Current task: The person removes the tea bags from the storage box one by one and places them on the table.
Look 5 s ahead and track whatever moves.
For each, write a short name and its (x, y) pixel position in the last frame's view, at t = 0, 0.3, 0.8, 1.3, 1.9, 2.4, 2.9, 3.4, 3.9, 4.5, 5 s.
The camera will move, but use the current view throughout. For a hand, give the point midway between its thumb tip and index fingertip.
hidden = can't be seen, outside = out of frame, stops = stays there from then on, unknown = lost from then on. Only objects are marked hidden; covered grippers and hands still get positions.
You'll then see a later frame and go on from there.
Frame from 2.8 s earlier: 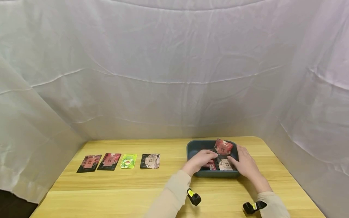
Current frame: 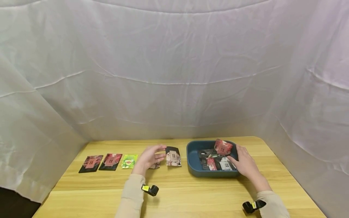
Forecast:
white and black tea bag: (224, 164) (224, 164) (224, 164) (224, 164) (224, 164) (224, 164) (224, 164) (225, 163) (220, 161) (205, 151) (181, 153)
left hand: (165, 146) (165, 150) (165, 148) (170, 142) (190, 141) (209, 147) (216, 154) (220, 158) (214, 152) (196, 144) (171, 145)

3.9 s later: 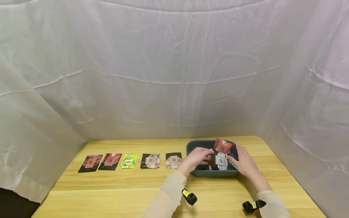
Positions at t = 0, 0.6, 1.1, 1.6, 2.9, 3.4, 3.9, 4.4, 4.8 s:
white and black tea bag: (220, 160) (205, 151) (181, 153) (153, 161) (85, 181) (77, 185) stops
left hand: (214, 152) (195, 144) (171, 145) (146, 150) (79, 169) (71, 176) (67, 168) (83, 152) (114, 146)

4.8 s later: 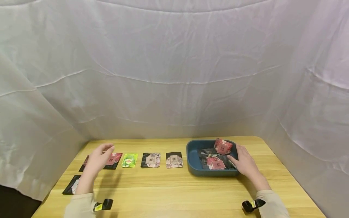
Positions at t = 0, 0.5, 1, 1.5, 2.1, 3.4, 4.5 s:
red and black tea bag: (215, 163) (215, 163) (215, 163) (215, 163) (217, 164) (214, 160) (191, 144)
left hand: (115, 145) (153, 145) (186, 145) (208, 151) (216, 159) (211, 156) (183, 143)

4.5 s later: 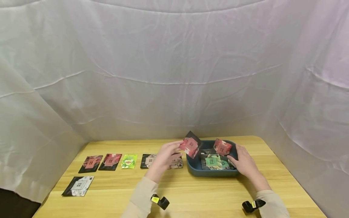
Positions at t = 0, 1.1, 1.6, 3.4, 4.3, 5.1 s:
red and black tea bag: (191, 145) (144, 148) (126, 160) (100, 186) stops
left hand: (183, 143) (133, 148) (114, 159) (86, 187) (86, 174) (118, 149)

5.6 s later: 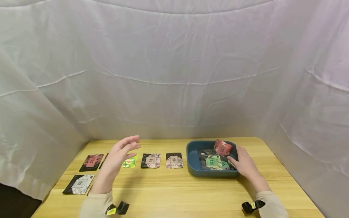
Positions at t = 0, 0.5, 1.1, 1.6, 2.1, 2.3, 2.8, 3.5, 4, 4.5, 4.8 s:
green and black tea bag: (212, 162) (212, 162) (212, 162) (212, 162) (212, 162) (212, 162) (214, 162) (217, 163) (220, 163) (218, 160) (211, 158)
left hand: (139, 139) (163, 136) (190, 139) (202, 145) (207, 148) (208, 150) (210, 151) (213, 155) (213, 154) (209, 149) (203, 147)

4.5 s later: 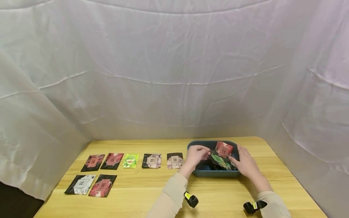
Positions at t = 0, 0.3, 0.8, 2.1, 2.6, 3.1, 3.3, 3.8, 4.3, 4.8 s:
green and black tea bag: (219, 160) (212, 158) (193, 157) (133, 180) (127, 182) stops
left hand: (210, 149) (204, 147) (185, 145) (127, 162) (120, 166) (119, 168) (117, 166) (121, 157) (135, 147) (157, 139)

